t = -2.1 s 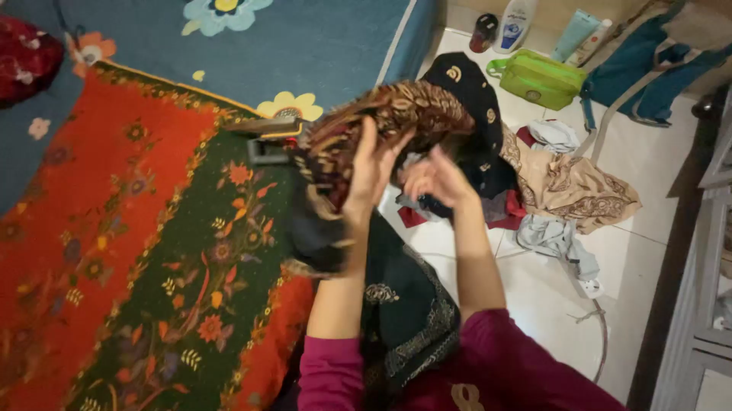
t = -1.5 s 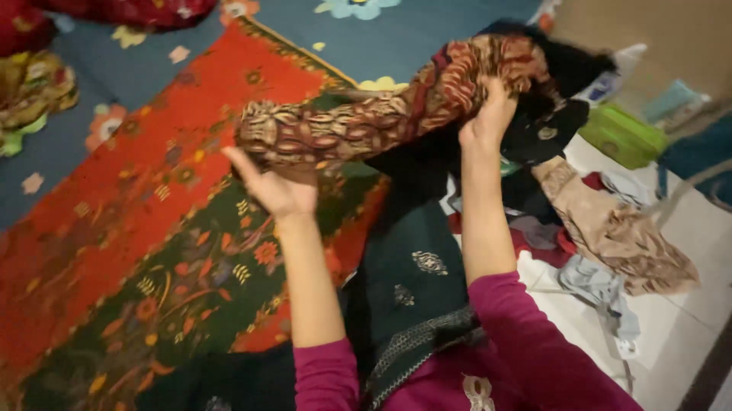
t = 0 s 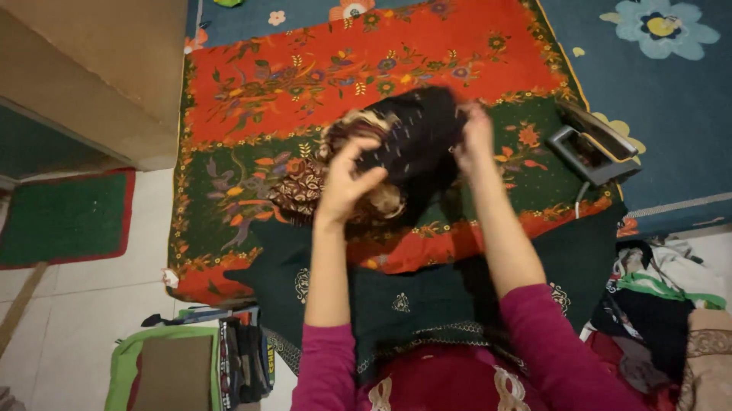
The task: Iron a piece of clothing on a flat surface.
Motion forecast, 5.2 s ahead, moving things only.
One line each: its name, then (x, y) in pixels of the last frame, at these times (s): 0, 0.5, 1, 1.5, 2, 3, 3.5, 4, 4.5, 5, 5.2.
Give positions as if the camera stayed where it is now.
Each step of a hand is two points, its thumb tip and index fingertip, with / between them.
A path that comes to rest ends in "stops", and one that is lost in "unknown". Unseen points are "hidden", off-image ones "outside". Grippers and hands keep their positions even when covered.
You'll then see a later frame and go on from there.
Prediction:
black and brown batik dress: (383, 154) (385, 136) (386, 174) (392, 183) (393, 188) (394, 194) (394, 189) (394, 187) (392, 190) (391, 190) (392, 184)
left hand: (382, 173)/(375, 147) (318, 159)/(311, 150) (378, 216)/(368, 183) (423, 187)/(414, 173) (424, 208)/(421, 202) (440, 219)/(433, 206) (430, 197)/(422, 186) (436, 178)/(431, 175) (437, 177)/(430, 175) (456, 219)/(448, 212) (453, 175)/(447, 171)
right hand: (463, 109)/(459, 107) (459, 89)/(462, 46) (459, 167)/(479, 148) (486, 184)/(506, 153) (428, 170)/(430, 156) (436, 184)/(439, 178) (436, 175)/(437, 176) (432, 174)/(441, 167) (444, 165)/(446, 165) (487, 140)/(490, 131) (487, 171)/(514, 144)

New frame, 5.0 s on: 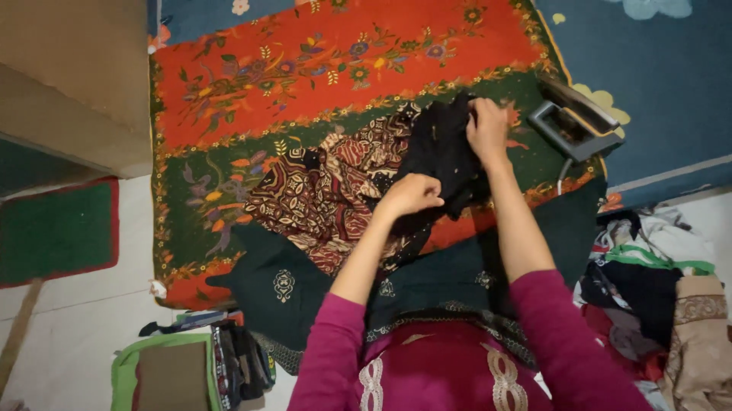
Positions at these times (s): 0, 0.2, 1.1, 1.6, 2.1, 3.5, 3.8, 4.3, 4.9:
black and brown batik dress: (372, 177) (374, 169) (366, 178) (370, 182) (378, 177) (321, 21) (367, 67) (348, 147) (359, 170)
left hand: (440, 204)/(432, 197) (434, 158)/(428, 154) (431, 155)/(427, 137) (469, 171)/(430, 113) (375, 148)/(378, 129) outside (53, 115)/(63, 66) (231, 149)/(174, 140) (320, 198)/(322, 193)
right hand: (470, 116)/(472, 106) (474, 146)/(501, 116) (467, 139)/(481, 126) (458, 130)/(453, 115) (419, 137)/(414, 118) outside outside (408, 90)/(404, 51) (397, 190)/(396, 170)

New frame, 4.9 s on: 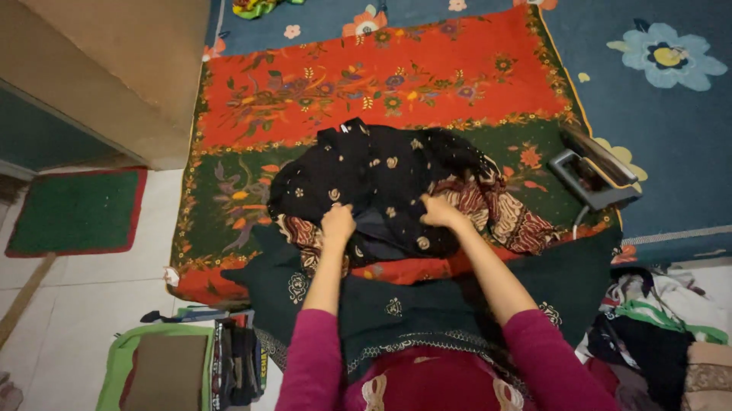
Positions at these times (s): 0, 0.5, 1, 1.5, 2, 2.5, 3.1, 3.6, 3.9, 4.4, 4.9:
black and brown batik dress: (389, 194) (392, 218) (399, 224) (394, 224) (387, 217) (413, 213) (403, 206) (432, 198) (483, 128) (376, 147) (378, 147)
grey clothes iron: (595, 170) (595, 170) (595, 170) (595, 170) (595, 170) (636, 186) (665, 172) stops
left hand: (348, 214)/(350, 211) (346, 201)/(341, 196) (361, 198)/(353, 192) (411, 193)/(396, 172) (438, 186)/(417, 160) (502, 190)/(503, 163) (326, 178)/(304, 170) (377, 183)/(377, 180) (379, 177)/(382, 174) (257, 189)/(263, 177) (279, 189)/(295, 180)
right hand: (423, 218)/(423, 200) (448, 179)/(459, 156) (476, 164)/(482, 155) (444, 213)/(433, 204) (532, 200)/(542, 190) (567, 202)/(573, 195) (490, 173)/(496, 160) (495, 182)/(483, 164) unknown

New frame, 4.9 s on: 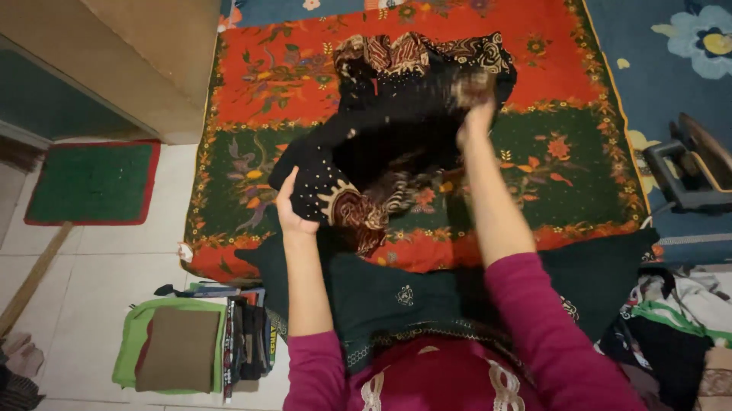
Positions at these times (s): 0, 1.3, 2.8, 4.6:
black and brown batik dress: (395, 131) (433, 181) (423, 166) outside
left hand: (292, 170)/(309, 160) (252, 184)/(262, 169) (302, 185)/(307, 191) (58, 45)/outside
right hand: (488, 88)/(478, 81) (577, 183)/(589, 176) (508, 164)/(520, 172) outside

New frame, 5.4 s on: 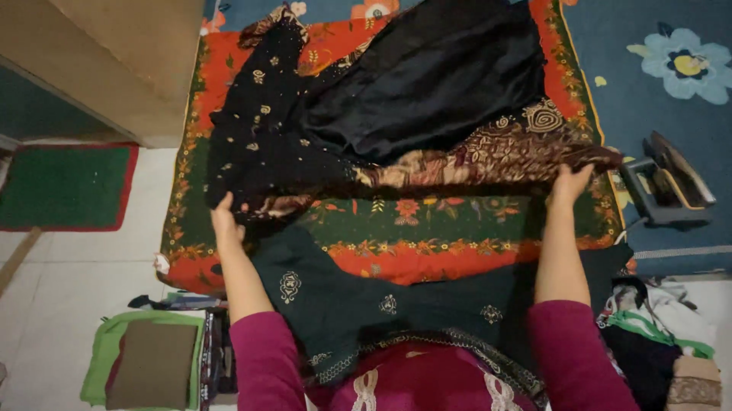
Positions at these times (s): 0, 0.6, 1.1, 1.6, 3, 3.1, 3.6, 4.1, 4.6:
black and brown batik dress: (395, 114) (393, 139) (398, 151) (405, 148) (378, 136) (373, 139) (366, 139) (366, 128) (381, 129)
left hand: (230, 189)/(229, 182) (262, 227)/(258, 229) (267, 235)/(273, 231) (283, 271)/(284, 261) (243, 217)/(221, 209) (243, 221)/(236, 212) (251, 222)/(237, 219) (252, 230)/(230, 213) (231, 197)/(227, 195)
right hand: (564, 160)/(594, 156) (423, 193)/(425, 173) (313, 248)/(302, 236) (318, 285)/(327, 285) (262, 144)/(259, 141) (250, 136)/(248, 135) (236, 134)/(231, 130) (266, 216)/(251, 205) (367, 183)/(359, 169)

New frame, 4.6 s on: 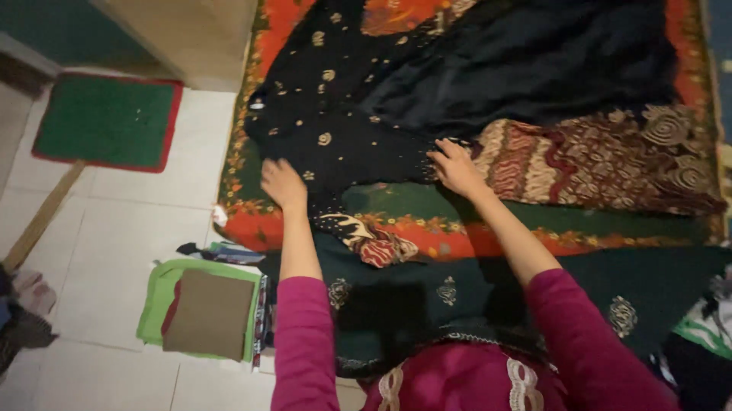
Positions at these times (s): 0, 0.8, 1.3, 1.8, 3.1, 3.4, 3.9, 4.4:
black and brown batik dress: (463, 108) (462, 98) (470, 99) (459, 119) (478, 114) (475, 105) (467, 106) (462, 103)
left hand: (287, 166)/(283, 164) (419, 146)/(420, 129) (394, 119)/(387, 107) (486, 200)/(492, 189) (518, 183)/(514, 176) (551, 166)/(559, 148) (550, 179)/(566, 145) (495, 126)/(489, 120)
right hand: (436, 168)/(429, 152) (513, 142)/(509, 119) (538, 112)/(547, 77) (623, 189)/(645, 177) (662, 187)/(664, 184) (630, 140)/(644, 132) (643, 129)/(658, 129) (638, 133)/(651, 126)

